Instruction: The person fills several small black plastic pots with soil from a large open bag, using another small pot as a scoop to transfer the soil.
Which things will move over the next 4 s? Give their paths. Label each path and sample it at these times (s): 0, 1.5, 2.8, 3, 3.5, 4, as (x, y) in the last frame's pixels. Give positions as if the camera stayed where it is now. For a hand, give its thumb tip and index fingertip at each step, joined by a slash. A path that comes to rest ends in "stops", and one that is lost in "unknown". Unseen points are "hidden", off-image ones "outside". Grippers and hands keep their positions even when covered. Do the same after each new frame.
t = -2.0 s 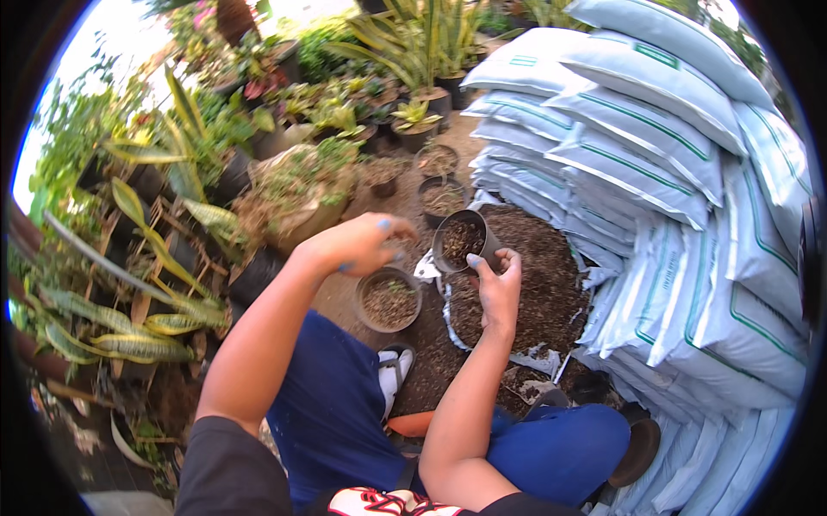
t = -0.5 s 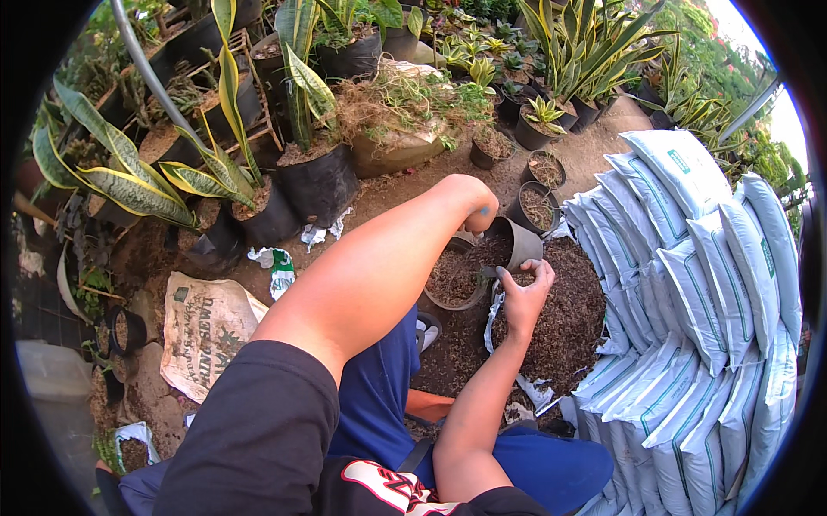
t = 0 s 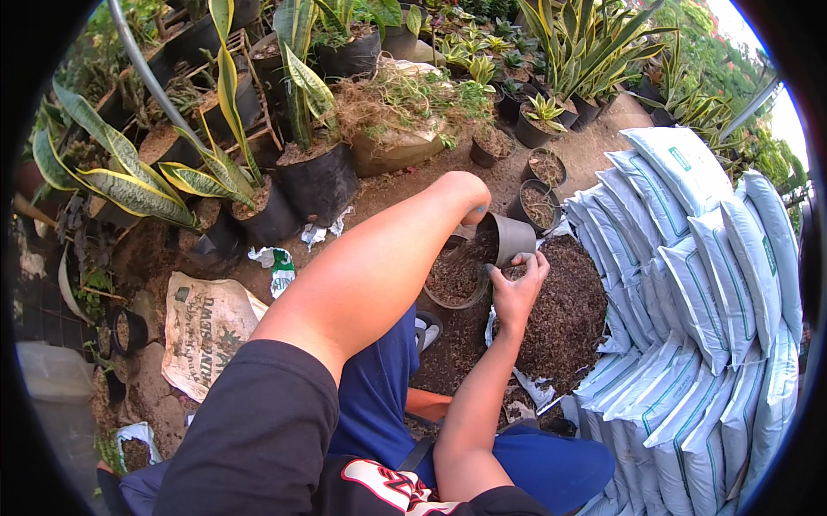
small black plastic pot: (507, 241) (548, 264) (592, 347) (589, 344) (588, 340) (591, 329)
left hand: (453, 216)/(455, 217) (504, 247)/(512, 241) (560, 309)/(562, 269) (558, 309)/(561, 271) (567, 326)/(581, 316) (542, 294)/(546, 289)
right hand: (492, 271)/(514, 264) (529, 275)/(552, 285) (573, 343)/(585, 356) (571, 342)/(583, 355) (574, 340)/(583, 352) (596, 344)/(585, 352)

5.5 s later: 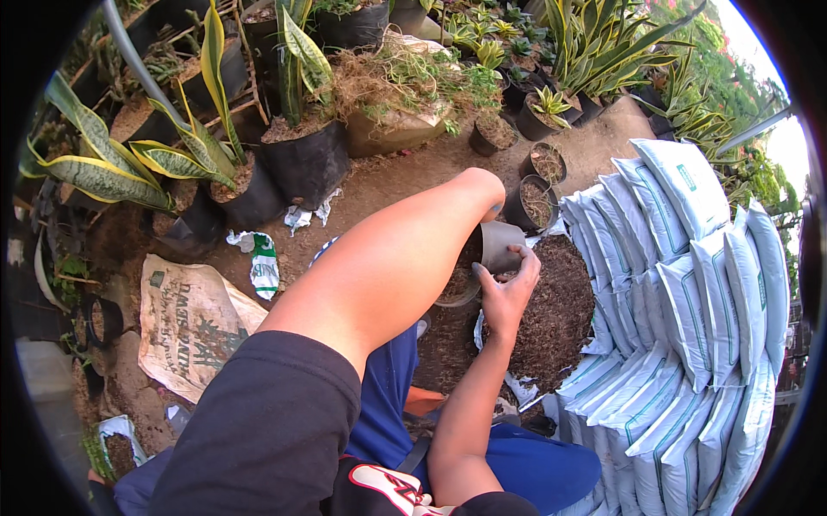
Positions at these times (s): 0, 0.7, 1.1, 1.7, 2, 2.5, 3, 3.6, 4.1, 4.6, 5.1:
small black plastic pot: (501, 246) (492, 252) (500, 256) (513, 268) (509, 268) (509, 274) (593, 315) (574, 382) (533, 372) (539, 370) (582, 362)
left hand: (468, 211)/(466, 221) (471, 214)/(478, 224) (475, 218)/(477, 225) (409, 252)/(406, 256) (385, 235)/(381, 243) (435, 239)/(431, 239) (501, 262)/(500, 264) (518, 334)/(517, 336) (538, 332)/(553, 320) (519, 335)/(563, 314) (511, 326)/(549, 330)
right hand: (478, 269)/(512, 248) (472, 280)/(498, 259) (479, 281)/(505, 265) (500, 294)/(525, 279) (496, 295)/(522, 282) (489, 299)/(520, 290) (589, 324)/(612, 334) (561, 389)/(595, 388) (549, 372)/(546, 390) (554, 375)/(548, 389) (569, 368)/(598, 366)

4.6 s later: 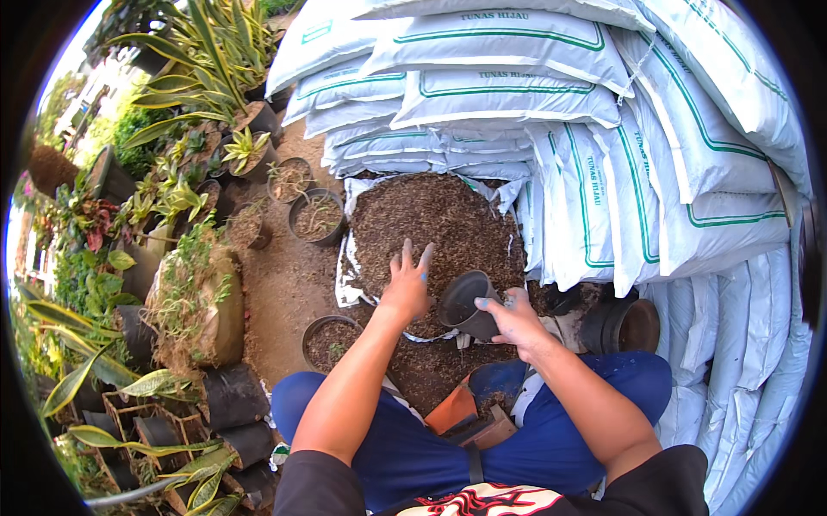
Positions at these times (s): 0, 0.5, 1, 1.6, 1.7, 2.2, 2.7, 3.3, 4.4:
small black plastic pot: (472, 306) (484, 260) (489, 278) (458, 260) (443, 266) (384, 322) (347, 319) (316, 319) (489, 290)
left hand: (428, 305)/(431, 244) (423, 297)/(449, 256) (427, 270)/(438, 254) (451, 240)/(443, 245) (432, 241)/(433, 236) (314, 303)/(308, 275) (270, 343)/(283, 296) (282, 347)/(273, 306) (413, 316)/(423, 285)
right hand: (478, 302)/(509, 292) (481, 281)/(504, 239) (492, 277)/(517, 260) (474, 268)/(482, 260) (462, 275)/(472, 264) (397, 339)/(415, 297) (366, 342)/(360, 308) (347, 345)/(336, 321) (483, 302)/(518, 274)

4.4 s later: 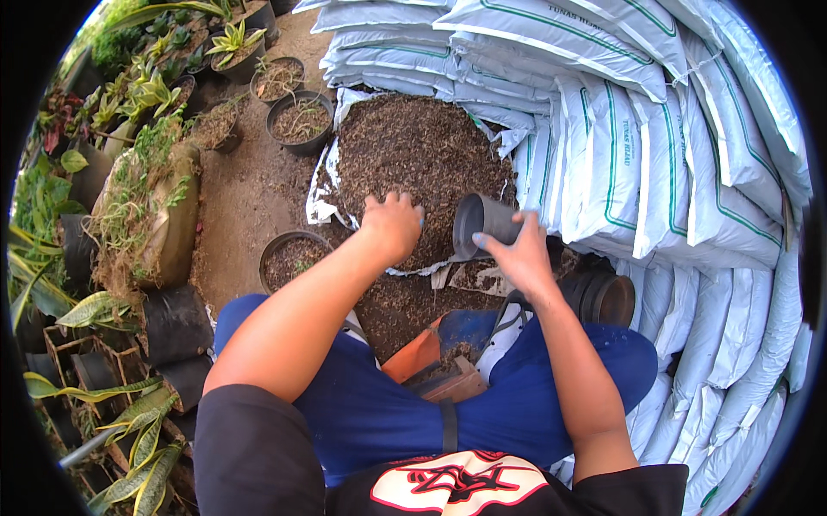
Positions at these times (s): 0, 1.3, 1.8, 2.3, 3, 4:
small black plastic pot: (486, 227) (463, 211) (371, 216) (338, 239) (310, 211) (289, 234)
left hand: (396, 243)/(410, 211) (436, 199)/(450, 188) (327, 263)/(336, 227) (275, 329)/(283, 282) (247, 280)/(267, 240) (241, 280)/(266, 239)
right hand: (480, 239)/(518, 218) (473, 206)/(487, 213) (385, 206)/(406, 201) (341, 263)/(366, 219) (323, 244)/(334, 210) (319, 260)/(311, 234)

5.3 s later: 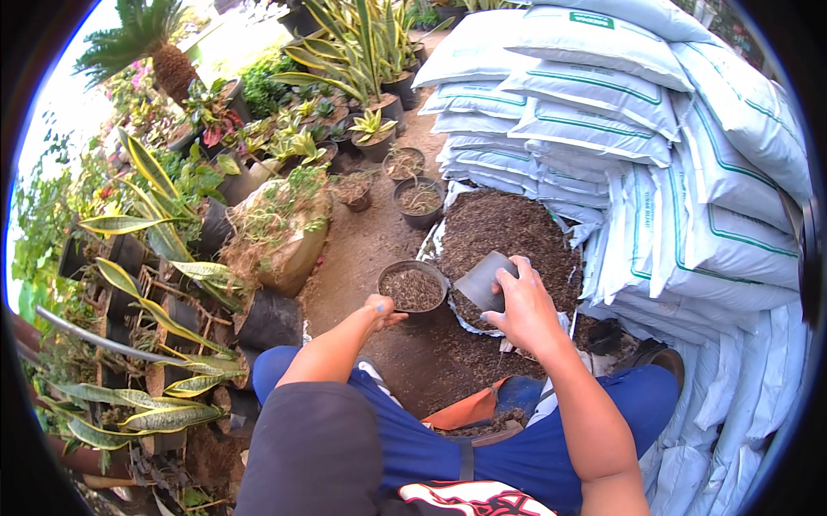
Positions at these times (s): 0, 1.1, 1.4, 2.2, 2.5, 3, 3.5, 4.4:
small black plastic pot: (486, 283) (537, 268) (526, 320) (515, 305) (530, 289) (544, 229) (529, 224) (536, 212)
wider black pot with soil: (413, 290) (430, 238) (445, 257) (441, 235) (449, 245) (480, 275) (490, 270) (492, 256)
left hand: (388, 303)/(396, 303) (404, 259)/(412, 263) (414, 269)/(420, 274) (420, 258)/(431, 262) (431, 267)/(440, 270) (446, 290)/(451, 291) (459, 292)/(465, 288) (464, 282)/(472, 276)
right hand: (491, 316)/(502, 288) (545, 267)/(563, 271) (529, 304)/(549, 320) (528, 294)/(529, 306) (539, 281)/(547, 294) (538, 262)/(583, 244) (522, 276)/(562, 240) (529, 265)/(572, 232)

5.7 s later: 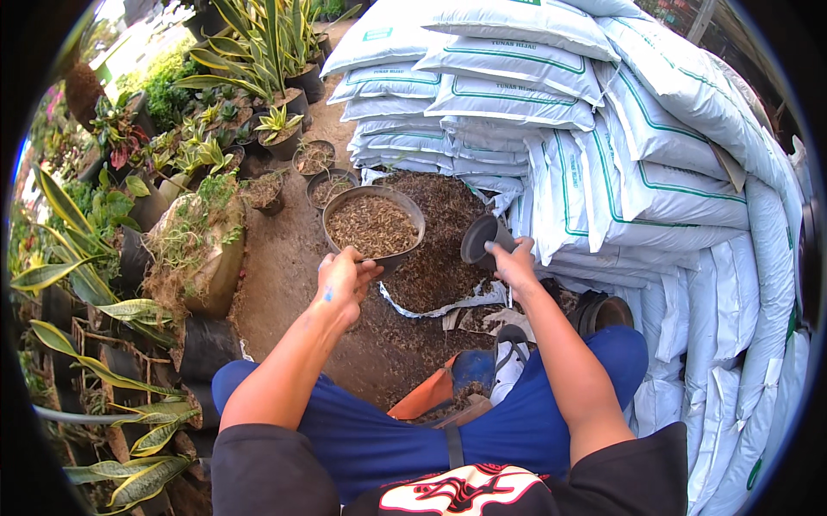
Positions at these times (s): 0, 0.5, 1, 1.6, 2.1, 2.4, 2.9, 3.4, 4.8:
small black plastic pot: (488, 243) (487, 267) (476, 249) (478, 198) (497, 180) (515, 183) (480, 227) (443, 229) (415, 240)
wider black pot with soil: (373, 227) (370, 251) (385, 257) (426, 249) (434, 256) (434, 254) (348, 242) (354, 244) (300, 210)
left hand: (357, 253)/(357, 255) (354, 273)/(351, 276) (365, 280)/(358, 280) (401, 280)/(402, 270) (404, 283)/(404, 269) (399, 281)/(401, 265) (321, 280)/(325, 269) (326, 282)/(327, 271) (224, 264)/(225, 248)
right hand: (487, 244)/(516, 241) (480, 267)/(521, 262) (478, 244)/(502, 252) (477, 251)/(502, 213) (484, 238)/(515, 214) (503, 219)/(529, 217) (470, 255)/(489, 240) (437, 261)/(445, 244) (320, 201)/(326, 202)

